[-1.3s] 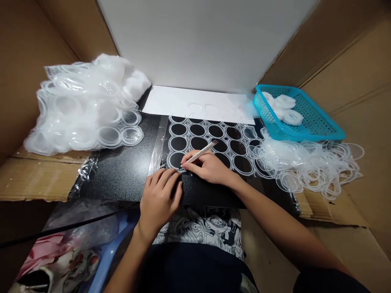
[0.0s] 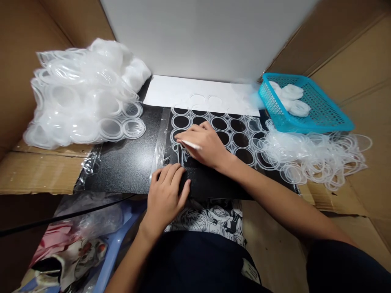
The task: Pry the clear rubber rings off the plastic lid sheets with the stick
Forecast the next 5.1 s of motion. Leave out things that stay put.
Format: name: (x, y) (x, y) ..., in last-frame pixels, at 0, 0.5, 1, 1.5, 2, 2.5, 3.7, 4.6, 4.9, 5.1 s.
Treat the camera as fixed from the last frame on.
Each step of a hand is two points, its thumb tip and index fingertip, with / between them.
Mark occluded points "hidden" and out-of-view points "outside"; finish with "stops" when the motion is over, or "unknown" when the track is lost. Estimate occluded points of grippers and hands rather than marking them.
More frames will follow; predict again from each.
white prying stick: (189, 144) (199, 148) (199, 146) (188, 168) (186, 99) (194, 126) hidden (194, 113) (191, 122) (182, 125)
left hand: (187, 181)/(188, 170) (180, 180)/(185, 172) (183, 179)/(185, 170) (185, 179)/(183, 169) (184, 178)/(183, 171) (189, 165)/(183, 150) (193, 166)/(185, 152) (192, 149)/(186, 136) (194, 146)/(185, 132) (195, 148)/(185, 136)
right hand: (180, 141)/(176, 143) (184, 160)/(179, 166) (183, 158)/(179, 163) (180, 153)/(174, 152) (176, 101)/(171, 105) (180, 138)/(175, 142) (176, 90)/(175, 98) (181, 123)/(176, 129) (180, 127)/(173, 131) (180, 118)/(173, 120)

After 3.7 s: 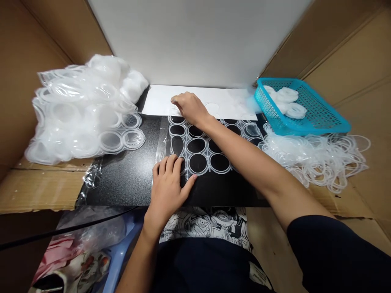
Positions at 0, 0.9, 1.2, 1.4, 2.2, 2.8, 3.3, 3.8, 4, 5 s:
white prying stick: hidden (192, 121) (190, 130) (181, 133) (189, 100) (191, 104) (180, 120) (197, 110) (211, 102) (287, 263)
left hand: (194, 175)/(184, 160) (192, 157)/(185, 144) (193, 154)/(184, 140) (194, 156)/(184, 143) (190, 141)/(184, 130) (190, 139)/(184, 129) (192, 137)/(184, 129) (188, 135)/(182, 127) (168, 127)/(171, 122) (188, 186)/(218, 168)
right hand: (173, 100)/(172, 107) (180, 132)/(175, 137) (179, 136)/(172, 139) (179, 126)/(172, 128) (176, 114)/(173, 119) (178, 117)/(174, 121) (180, 115)/(171, 118) unknown

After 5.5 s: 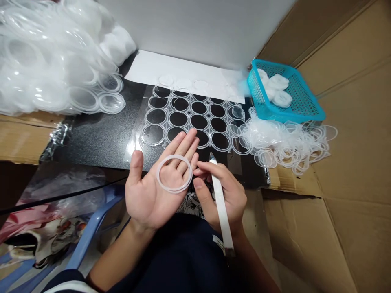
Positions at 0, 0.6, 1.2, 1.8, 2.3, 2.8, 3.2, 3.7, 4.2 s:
white prying stick: (222, 208) (207, 192) (328, 82) (308, 80) (232, 177) (266, 131) (178, 74) (180, 79) (171, 84)
clear sheet of rings: (195, 116) (195, 116) (195, 116) (195, 116) (195, 116) (194, 125) (191, 132) stops
clear rubber ring: (175, 173) (181, 170) (308, 78) hidden hidden hidden hidden hidden hidden
left hand: (140, 146)/(185, 131) (144, 148)/(190, 131) (210, 165)/(217, 146) (207, 162)/(213, 150) (214, 176)/(222, 164) (162, 160)/(157, 167) (169, 109)/(169, 104) (171, 111)/(169, 103) (171, 110)/(169, 100)
right hand: (196, 181)/(195, 164) (194, 165)/(194, 151) (316, 71)/(311, 65) (303, 75)/(293, 76) (229, 160)/(224, 156) (231, 119)/(219, 107) (164, 87)/(162, 90) (166, 87)/(166, 93) (163, 89)/(161, 96)

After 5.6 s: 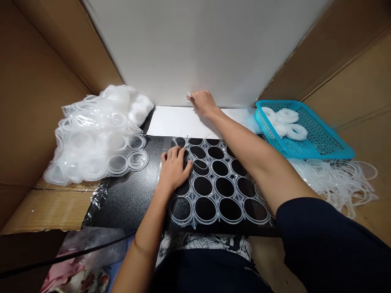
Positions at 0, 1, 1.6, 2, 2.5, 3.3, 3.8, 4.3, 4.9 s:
white prying stick: (189, 97) (322, 107) (256, 185) (244, 174) (238, 162) (223, 135) (205, 119) (229, 157) (188, 121)
clear sheet of rings: (213, 177) (210, 175) (210, 175) (210, 175) (210, 175) (212, 174) (211, 173) (212, 172) (208, 171)
left hand: (190, 160)/(187, 150) (190, 156)/(188, 149) (177, 154)/(173, 145) (228, 208)/(227, 191) (228, 210)/(220, 187) (230, 205)/(220, 185) (230, 206)/(224, 188) (252, 195)/(232, 171) (254, 200)/(232, 172)
right hand: (188, 96)/(189, 100) (307, 118)/(308, 122) (241, 173)/(227, 168) (227, 171)/(214, 163) (221, 173)/(219, 175) (218, 133)/(215, 138) (205, 124)/(206, 131) (222, 162)/(219, 167) (194, 125)/(193, 129)

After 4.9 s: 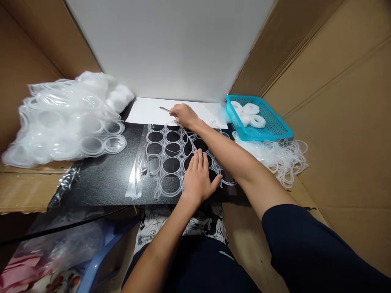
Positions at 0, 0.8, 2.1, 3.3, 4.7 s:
white prying stick: (166, 110) (242, 199) (298, 189) (263, 188) (159, 138)
clear sheet of rings: (185, 156) (188, 160) (190, 155) (181, 168) (158, 175)
left hand: (221, 175)/(205, 153) (154, 199)/(158, 188) (92, 155)/(88, 152) (121, 176)/(116, 177) (136, 149)/(136, 150)
right hand: (172, 114)/(171, 118) (222, 183)/(210, 180) (285, 158)/(281, 161) (244, 165)/(241, 164) (158, 136)/(159, 137)

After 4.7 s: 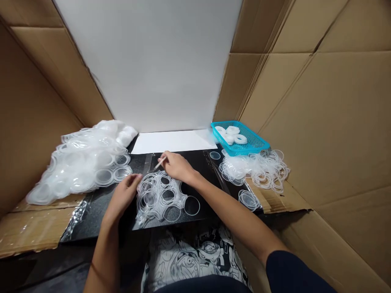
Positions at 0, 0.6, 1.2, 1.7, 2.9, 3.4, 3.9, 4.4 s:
white prying stick: (161, 163) (203, 174) (287, 184) (262, 219) (279, 195) (282, 199) (183, 208) (137, 178)
clear sheet of rings: (161, 198) (183, 170) (257, 172) hidden hidden hidden hidden hidden
clear plastic lid sheet: hidden hidden hidden hidden hidden (114, 171) (113, 169) (104, 161)
left hand: (142, 175)/(141, 177) (171, 164)/(165, 160) (245, 185)/(248, 183) (223, 163)/(223, 159) (280, 156)/(275, 149) (196, 144)/(197, 141) (127, 179)/(126, 180) (112, 163)/(113, 165)
right hand: (159, 162)/(160, 163) (206, 166)/(202, 161) (283, 174)/(276, 168) (249, 212)/(245, 197) (271, 181)/(268, 175) (269, 184)/(266, 174) (170, 200)/(161, 198) (127, 173)/(124, 169)

